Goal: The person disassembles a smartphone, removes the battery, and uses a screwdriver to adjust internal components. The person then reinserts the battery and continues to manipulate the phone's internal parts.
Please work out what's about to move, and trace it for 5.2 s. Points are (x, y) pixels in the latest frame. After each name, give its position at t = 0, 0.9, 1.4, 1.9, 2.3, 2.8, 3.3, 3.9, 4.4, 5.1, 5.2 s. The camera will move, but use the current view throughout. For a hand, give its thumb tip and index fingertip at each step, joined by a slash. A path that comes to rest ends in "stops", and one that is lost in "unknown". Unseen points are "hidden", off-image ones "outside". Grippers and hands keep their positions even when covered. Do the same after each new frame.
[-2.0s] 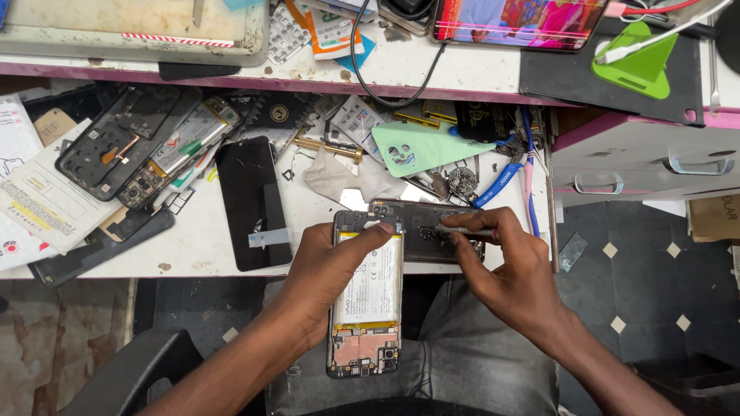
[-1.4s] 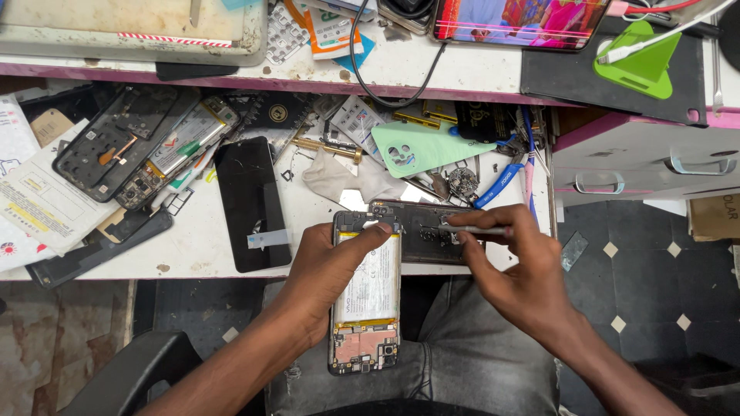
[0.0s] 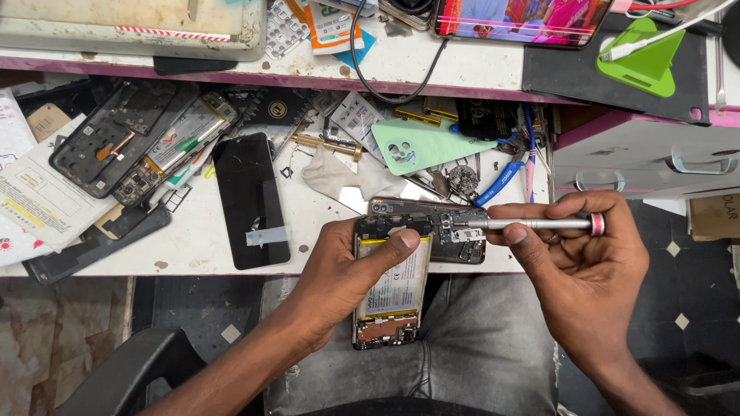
opened smartphone with exposed battery: (391, 281) (390, 293) (389, 297) (391, 304) (390, 307) (392, 319) (395, 322) (389, 325) (386, 325) (377, 313) (378, 314)
silver precision screwdriver with red cap: (532, 224) (530, 252) (526, 260) (489, 264) (494, 264) (491, 269) (489, 255) (479, 248) (475, 248) (479, 236) (475, 235)
left hand: (410, 238)/(411, 257) (415, 244)/(413, 264) (415, 245)/(413, 269) (416, 251)/(410, 278) (415, 251)/(410, 281) (419, 263)/(413, 288) (418, 260)/(415, 287) (413, 263)/(414, 281) (406, 264)/(407, 284) (396, 246)/(397, 262) (395, 247)/(397, 264)
right hand: (522, 225)/(555, 208) (508, 254)/(550, 236) (501, 258)/(542, 246) (472, 267)/(505, 260) (470, 267)/(507, 254) (458, 268)/(496, 252) (478, 276)/(520, 249) (465, 252)/(498, 229) (461, 252)/(494, 235) (460, 236)/(473, 226) (457, 238)/(469, 225)

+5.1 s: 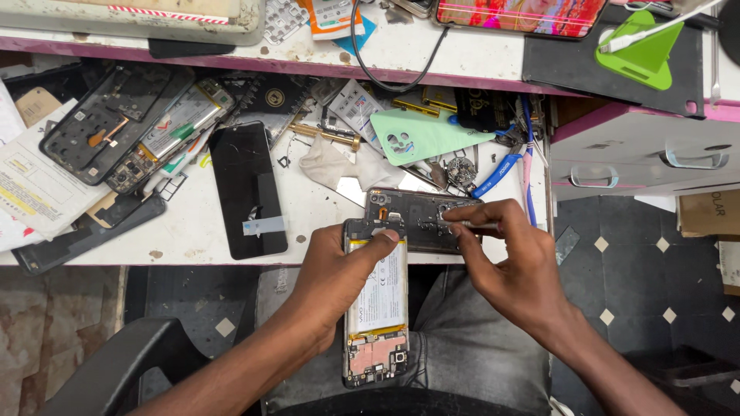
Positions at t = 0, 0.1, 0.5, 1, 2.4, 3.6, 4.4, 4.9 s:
opened smartphone with exposed battery: (376, 303) (376, 303) (377, 304) (383, 295) (394, 307) (386, 319) (387, 328) (390, 338)
silver precision screwdriver with red cap: (479, 226) (474, 225) (470, 221) (518, 218) (464, 238) (448, 289) (463, 286) (466, 278)
left hand: (395, 236)/(395, 252) (394, 237)/(396, 254) (397, 238)/(398, 257) (403, 239)/(403, 252) (430, 267)/(432, 272) (414, 268)/(418, 261) (420, 283)/(419, 280) (425, 285)/(425, 271)
right hand: (459, 227)/(473, 217) (456, 229)/(469, 216) (452, 227)/(464, 212) (507, 219)/(538, 203) (475, 237)/(486, 215) (425, 299)/(464, 286) (440, 295)/(473, 264) (438, 302)/(475, 262)

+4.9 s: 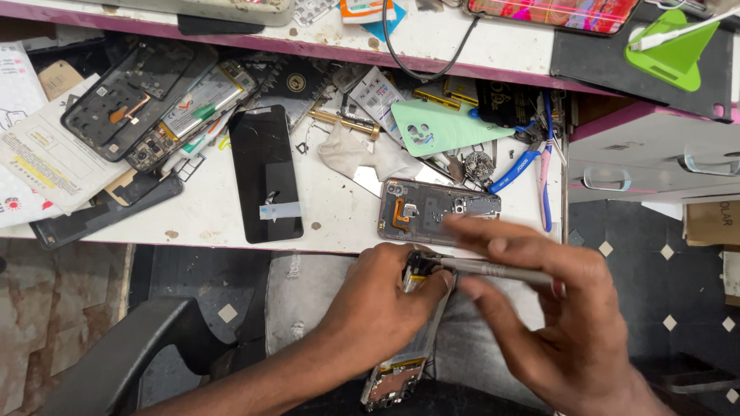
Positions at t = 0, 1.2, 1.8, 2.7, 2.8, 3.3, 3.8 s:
opened smartphone with exposed battery: (408, 329) (400, 316) (400, 315) (421, 306) stops
silver precision screwdriver with red cap: (497, 272) (503, 206) (501, 204) (486, 235) stops
left hand: (447, 277)/(445, 264) (437, 265)/(425, 270) (435, 265)/(422, 267) (454, 261)/(448, 262) (454, 263)/(447, 262) (452, 259)/(447, 260) (443, 255)/(444, 256)
right hand: (465, 295)/(508, 255) (495, 208)/(514, 199) (490, 204)/(508, 195) (505, 234)/(512, 213) (502, 235)/(509, 214) (497, 232)/(504, 213) (495, 236)/(515, 216)

